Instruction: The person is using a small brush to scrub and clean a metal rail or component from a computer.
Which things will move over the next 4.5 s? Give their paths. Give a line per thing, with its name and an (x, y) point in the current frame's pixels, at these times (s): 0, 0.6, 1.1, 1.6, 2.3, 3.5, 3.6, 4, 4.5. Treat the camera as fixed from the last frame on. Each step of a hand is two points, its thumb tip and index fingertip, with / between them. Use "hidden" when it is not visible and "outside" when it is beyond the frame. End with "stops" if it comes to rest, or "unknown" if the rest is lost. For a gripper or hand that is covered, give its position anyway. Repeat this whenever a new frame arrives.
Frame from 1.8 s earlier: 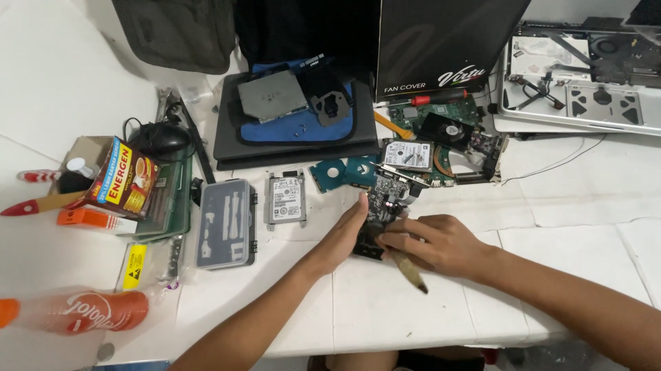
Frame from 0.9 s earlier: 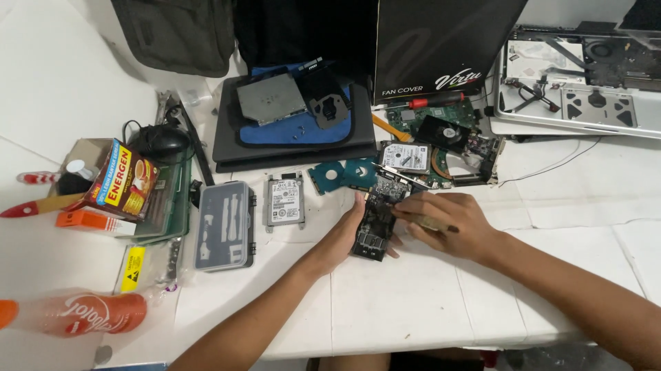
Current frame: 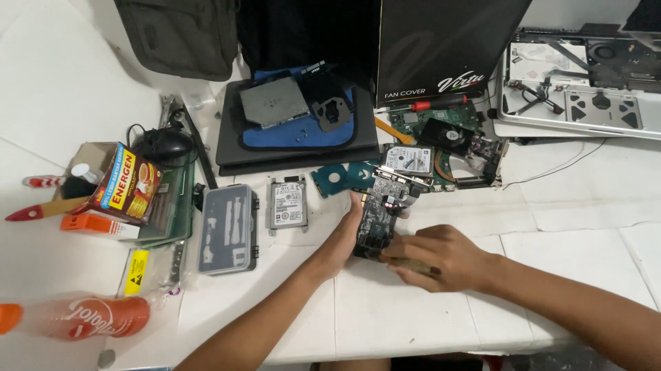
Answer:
black graphics card: (381, 214) (380, 219) (377, 220) (378, 220) (380, 221) (379, 216) (380, 216) (379, 217) (379, 228)
small wooden-handled paintbrush: (407, 264) (427, 220) (410, 235) (412, 224) (411, 227) (433, 189) (434, 188) (434, 186) (452, 202)
left hand: (364, 183)/(373, 180) (390, 219)/(364, 186) (393, 221)/(363, 187) (394, 223)/(369, 185) (391, 218)/(374, 187) (383, 222)/(391, 205) (383, 222)/(391, 206) (383, 218)/(391, 194) (372, 218)/(386, 198)
right hand: (396, 263)/(391, 257) (415, 215)/(411, 207) (402, 217)/(396, 209) (405, 205)/(406, 194) (405, 203)/(405, 197) (408, 214)/(401, 188) (409, 214)/(403, 189) (410, 210)/(403, 188) (436, 202)/(425, 196)

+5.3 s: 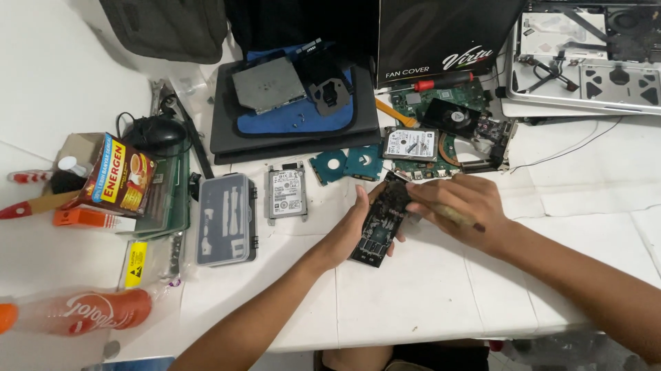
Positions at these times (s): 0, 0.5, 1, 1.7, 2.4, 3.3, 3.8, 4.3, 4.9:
small wooden-handled paintbrush: (440, 209) (419, 260) (431, 242) (427, 242) (419, 256) (414, 266) (431, 228) (437, 212) (432, 221)
left hand: (352, 189)/(402, 196) (350, 193)/(398, 181) (334, 203)/(381, 179) (341, 191)/(385, 179) (357, 190)/(368, 175) (359, 196)/(386, 179) (358, 199)/(393, 182) (354, 195)/(393, 179) (353, 193)/(391, 178)
right hand: (413, 211)/(409, 197) (397, 255)/(394, 243) (403, 243)/(399, 235) (398, 249)/(396, 243) (396, 249)/(399, 250) (395, 262)/(393, 254) (406, 235)/(405, 228) (412, 217)/(412, 210) (405, 226)/(403, 217)

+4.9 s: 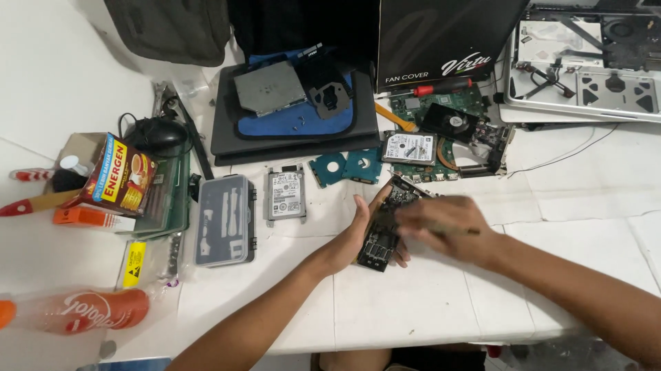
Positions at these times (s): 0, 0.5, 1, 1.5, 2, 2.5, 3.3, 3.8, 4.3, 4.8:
black graphics card: (385, 225) (388, 225) (389, 220) (390, 222) (389, 220) (389, 217) (388, 213) (385, 213) (387, 211) (390, 215)
small wooden-handled paintbrush: (431, 227) (438, 212) (416, 270) (428, 240) (435, 224) (413, 278) (433, 229) (424, 251) (416, 249) (433, 221)
right hand: (403, 231)/(401, 222) (410, 219)/(410, 208) (394, 259)/(391, 252) (402, 242)/(402, 239) (407, 230)/(410, 225) (392, 268)/(394, 266) (408, 241)/(410, 235) (400, 245)/(402, 240) (394, 256)/(398, 247) (406, 232)/(409, 224)

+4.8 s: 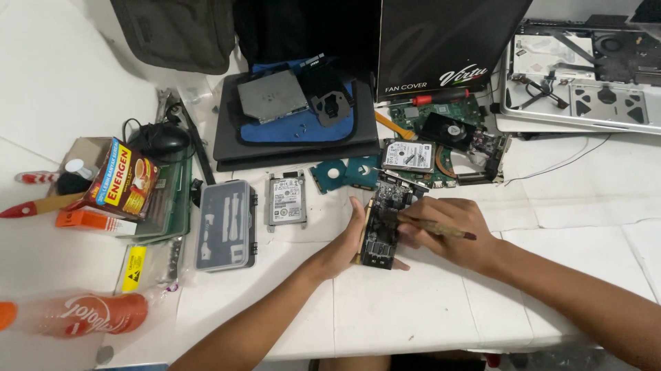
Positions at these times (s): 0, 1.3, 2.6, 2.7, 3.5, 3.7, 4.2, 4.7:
small wooden-handled paintbrush: (428, 226) (418, 272) (429, 243) (436, 224) (429, 243) (421, 264) (418, 271) (414, 286)
left hand: (361, 201)/(374, 197) (341, 200)/(396, 222) (366, 204)/(395, 237) (367, 205)/(397, 242) (365, 206)/(400, 236) (365, 208)/(399, 220) (368, 208)/(401, 215) (365, 203)/(394, 232)
right hand: (400, 237)/(403, 229) (390, 261)/(382, 244) (401, 242)/(393, 236) (412, 217)/(407, 213) (406, 237)/(396, 225) (392, 261)/(379, 245) (392, 267)/(374, 251) (386, 283)/(372, 270)

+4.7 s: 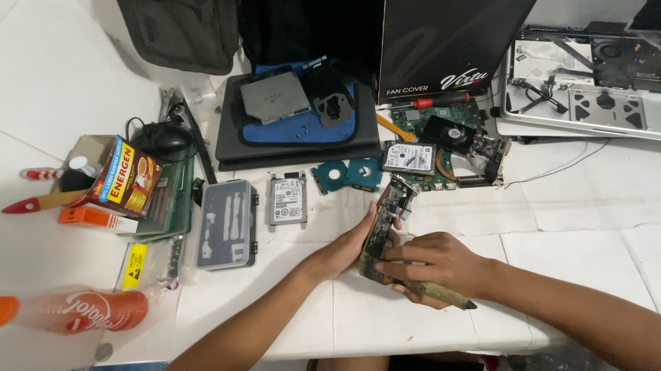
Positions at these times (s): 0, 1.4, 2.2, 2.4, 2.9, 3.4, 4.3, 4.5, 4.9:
small wooden-handled paintbrush: (422, 285) (434, 248) (441, 224) (432, 245) (427, 263) (418, 282) (437, 267) (433, 267) (432, 267)
left hand: (373, 202)/(402, 232) (373, 202)/(416, 222) (373, 204)/(411, 231) (372, 203)/(414, 230) (374, 202)/(412, 229) (374, 206)/(407, 218) (388, 218)/(387, 190) stops
right hand: (394, 282)/(380, 269) (406, 244)/(395, 227) (416, 220)/(408, 206) (407, 239)/(398, 223) (404, 256)/(392, 244) (393, 275)/(383, 263) (412, 264)/(399, 247) stops

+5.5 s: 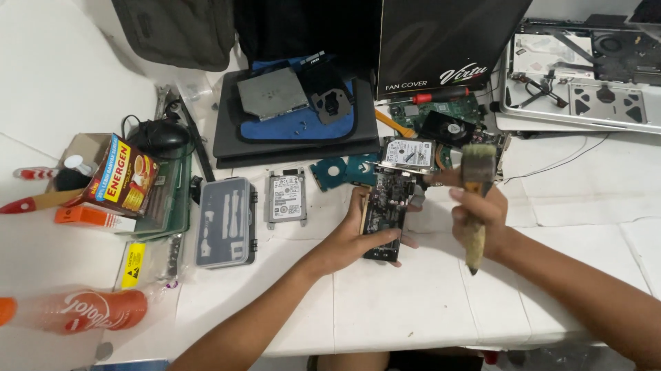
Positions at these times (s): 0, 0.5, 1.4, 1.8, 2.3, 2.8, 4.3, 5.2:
black graphics card: (387, 213) (395, 203) (396, 197) (397, 196) (393, 190) (366, 206) (380, 240) (379, 241)
small wooden-handled paintbrush: (475, 206) (466, 184) (463, 179) (464, 176) (463, 178) (466, 184) (422, 237) (417, 223)
left hand: (393, 233)/(381, 185) (391, 216)/(390, 198) (373, 211)/(386, 215) (378, 206)/(393, 213) (378, 194)/(382, 196) (360, 185)/(368, 189) (377, 221)/(365, 209) (375, 226)/(358, 214)
right hand: (450, 212)/(445, 198) (437, 181)/(452, 170) (424, 182)/(450, 177) (428, 179)/(451, 176) (433, 176)/(450, 174) (472, 185)/(442, 172) (407, 246)/(418, 246) (407, 232)/(415, 229)

